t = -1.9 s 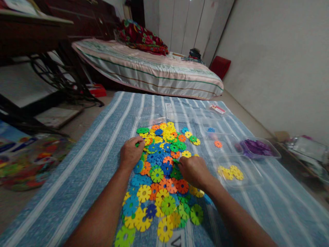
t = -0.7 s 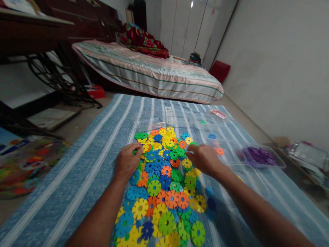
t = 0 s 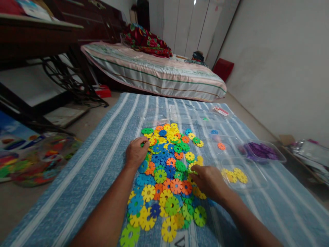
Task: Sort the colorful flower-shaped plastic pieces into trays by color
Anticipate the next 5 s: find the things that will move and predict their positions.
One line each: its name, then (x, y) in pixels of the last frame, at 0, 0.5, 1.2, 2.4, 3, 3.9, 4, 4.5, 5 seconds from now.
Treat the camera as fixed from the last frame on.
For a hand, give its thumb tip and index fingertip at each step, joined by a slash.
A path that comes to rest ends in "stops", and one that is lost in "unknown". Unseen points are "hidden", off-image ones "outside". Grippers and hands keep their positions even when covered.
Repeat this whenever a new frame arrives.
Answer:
dark green flower piece: (180, 166) (180, 166) (180, 166) (180, 166) (200, 123) (204, 119) (204, 119) (204, 119) hidden
dark green flower piece: (179, 176) (179, 176) (179, 176) (179, 176) (179, 176) (179, 176) (178, 174) (178, 166) (210, 113)
right hand: (194, 174)/(193, 176) (187, 169)/(186, 171) (193, 161)/(193, 166) (184, 172)/(185, 170) (205, 125)/(205, 127) (186, 177)/(184, 177) (185, 178)/(181, 175) (184, 171)/(183, 172) (216, 117)/(217, 120)

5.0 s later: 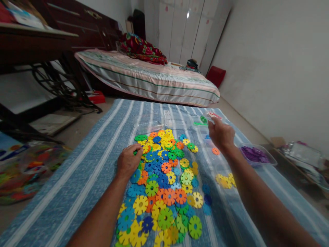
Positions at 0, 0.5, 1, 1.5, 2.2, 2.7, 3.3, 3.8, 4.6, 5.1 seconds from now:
dark green flower piece: hidden hidden hidden (185, 181) (185, 181) (187, 181) (188, 181) (189, 180) (200, 122) (200, 122)
right hand: (210, 124)/(211, 126) (194, 168)/(193, 173) (190, 185)/(186, 178) (191, 179)/(191, 180) (192, 187)/(189, 179) (192, 187)/(192, 181) (197, 185)/(193, 181) (195, 186)/(193, 188) (204, 134)/(203, 136) (188, 185)/(186, 178)

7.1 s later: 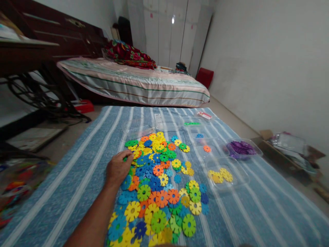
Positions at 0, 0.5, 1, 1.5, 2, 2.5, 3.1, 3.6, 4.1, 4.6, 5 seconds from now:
dark green flower piece: hidden hidden hidden hidden hidden (191, 184) (191, 187) (195, 130) (192, 126) hidden hidden
lime green flower piece: (195, 195) (195, 195) (195, 195) (198, 191) (194, 182) hidden hidden hidden hidden hidden hidden
lime green flower piece: (189, 225) (189, 225) (189, 225) (189, 225) (189, 225) (189, 225) (189, 225) (189, 225) (189, 225) (191, 224) (198, 209)

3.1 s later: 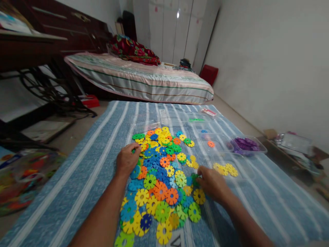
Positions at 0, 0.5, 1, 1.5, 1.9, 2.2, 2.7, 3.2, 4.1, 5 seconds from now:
dark green flower piece: (195, 178) (200, 124) (198, 121) hidden hidden hidden hidden hidden hidden hidden
lime green flower piece: (194, 212) (194, 212) (194, 212) (195, 211) (201, 198) hidden hidden hidden hidden hidden
right hand: (200, 179)/(198, 177) (203, 128)/(203, 129) (198, 163)/(196, 164) (194, 214)/(193, 205) (200, 192)/(200, 193) (194, 205)/(193, 204) (192, 197)/(188, 188) (192, 187)/(193, 194) (192, 159)/(190, 161) (182, 187)/(180, 186)

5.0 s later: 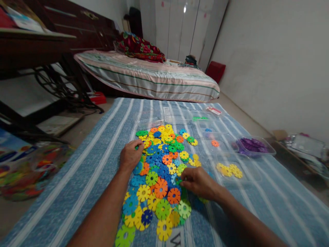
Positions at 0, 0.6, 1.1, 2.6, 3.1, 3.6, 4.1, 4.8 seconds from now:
orange flower piece: (174, 196) (174, 196) (174, 196) (177, 191) (199, 166) (223, 148) stops
orange flower piece: (160, 187) (160, 187) (160, 187) (160, 187) (160, 187) (160, 187) (161, 191) (237, 168)
right hand: (183, 185)/(181, 184) (210, 120)/(210, 120) (189, 180)/(187, 182) (177, 202)/(176, 185) (199, 170)/(199, 161) (172, 197)/(171, 188) (160, 201)/(166, 192) (204, 176)/(201, 170)

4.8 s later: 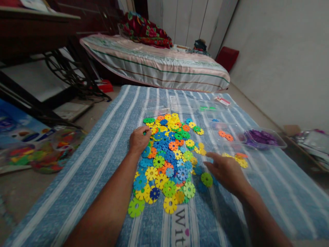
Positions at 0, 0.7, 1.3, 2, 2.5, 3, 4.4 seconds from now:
orange flower piece: (241, 156) (241, 156) (241, 156) (241, 156) (241, 156) (241, 157) (220, 133)
orange flower piece: (180, 182) (180, 182) (180, 178) (183, 181) (224, 133) (224, 133) hidden
right hand: (207, 162)/(205, 157) (192, 172)/(190, 167) (180, 187)/(180, 178) (185, 179)/(188, 183) (239, 142)/(238, 142) (245, 158)/(241, 159) (234, 169)/(230, 169)

